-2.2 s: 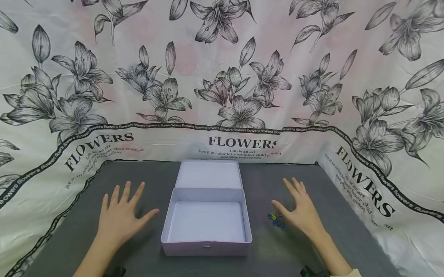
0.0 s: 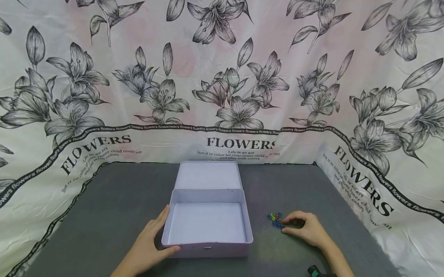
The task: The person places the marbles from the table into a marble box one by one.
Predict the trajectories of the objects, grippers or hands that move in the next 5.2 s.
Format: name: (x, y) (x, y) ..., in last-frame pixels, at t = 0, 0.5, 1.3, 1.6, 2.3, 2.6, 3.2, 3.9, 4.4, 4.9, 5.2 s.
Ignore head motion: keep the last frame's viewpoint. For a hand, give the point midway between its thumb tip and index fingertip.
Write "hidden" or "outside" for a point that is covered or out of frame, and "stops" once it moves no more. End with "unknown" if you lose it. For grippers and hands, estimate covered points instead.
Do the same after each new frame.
blue glass marble: (283, 226) (283, 224) (283, 210) (281, 203) (266, 193) (256, 190) (238, 186) (214, 188) (198, 190) (194, 199) (195, 209)
right hand: (285, 225) (284, 225) (286, 211) (285, 203) (270, 192) (260, 189) (243, 186) (221, 187) (207, 189) (204, 198) (205, 206)

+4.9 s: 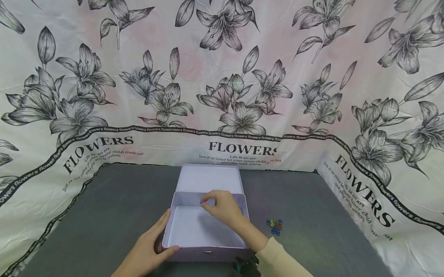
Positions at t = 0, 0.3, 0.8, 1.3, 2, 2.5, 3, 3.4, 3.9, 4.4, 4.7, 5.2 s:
blue glass marble: (201, 202) (202, 212) (204, 218) (204, 244) stops
right hand: (205, 202) (206, 210) (208, 217) (208, 214) (209, 204) (220, 200) (239, 198) (256, 200) (278, 202) (283, 211) (284, 214) (282, 216)

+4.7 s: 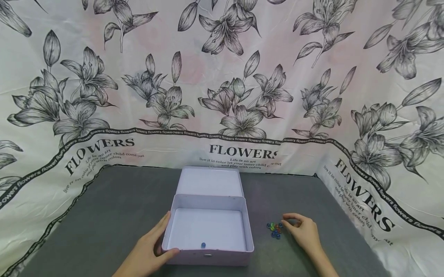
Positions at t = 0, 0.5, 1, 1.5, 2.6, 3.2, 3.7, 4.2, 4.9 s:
blue glass marble: (280, 225) (280, 224) (279, 224) (279, 223) (264, 205) (246, 197) (229, 196) (213, 199) (202, 210)
right hand: (284, 217) (283, 219) (280, 223) (281, 221) (267, 205) (250, 196) (232, 196) (217, 198) (207, 209)

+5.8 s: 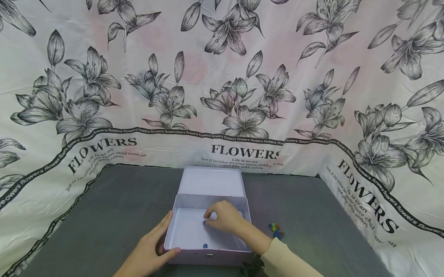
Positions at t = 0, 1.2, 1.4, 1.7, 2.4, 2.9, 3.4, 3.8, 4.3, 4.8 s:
blue glass marble: (204, 222) (200, 246) stops
right hand: (210, 219) (231, 203) (240, 202) (254, 202) (283, 208) (284, 220) (284, 225) (283, 227) (284, 234) (284, 231)

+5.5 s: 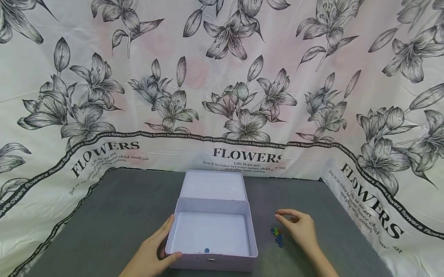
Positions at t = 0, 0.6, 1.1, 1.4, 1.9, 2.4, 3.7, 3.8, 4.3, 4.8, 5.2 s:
red glass marble: (276, 214) (251, 203) (229, 198) (219, 195) (213, 199) (211, 216) (206, 245) stops
right hand: (278, 213) (255, 201) (232, 197) (221, 194) (215, 200) (215, 216) (220, 208) (222, 207) (237, 204) (257, 203) (271, 204)

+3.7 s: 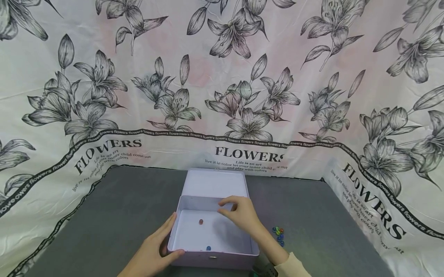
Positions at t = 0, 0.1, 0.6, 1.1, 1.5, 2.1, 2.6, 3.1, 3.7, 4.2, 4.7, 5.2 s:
orange-red glass marble: (282, 231) (282, 231) (282, 231) (282, 231) (282, 231) (282, 231) (282, 231) (282, 229) (281, 229) (280, 221) (266, 208) (251, 202)
right hand: (222, 207) (224, 205) (239, 203) (259, 202) (273, 203) (285, 214) (283, 225) (283, 228) (282, 228) (282, 220) (269, 208) (254, 201)

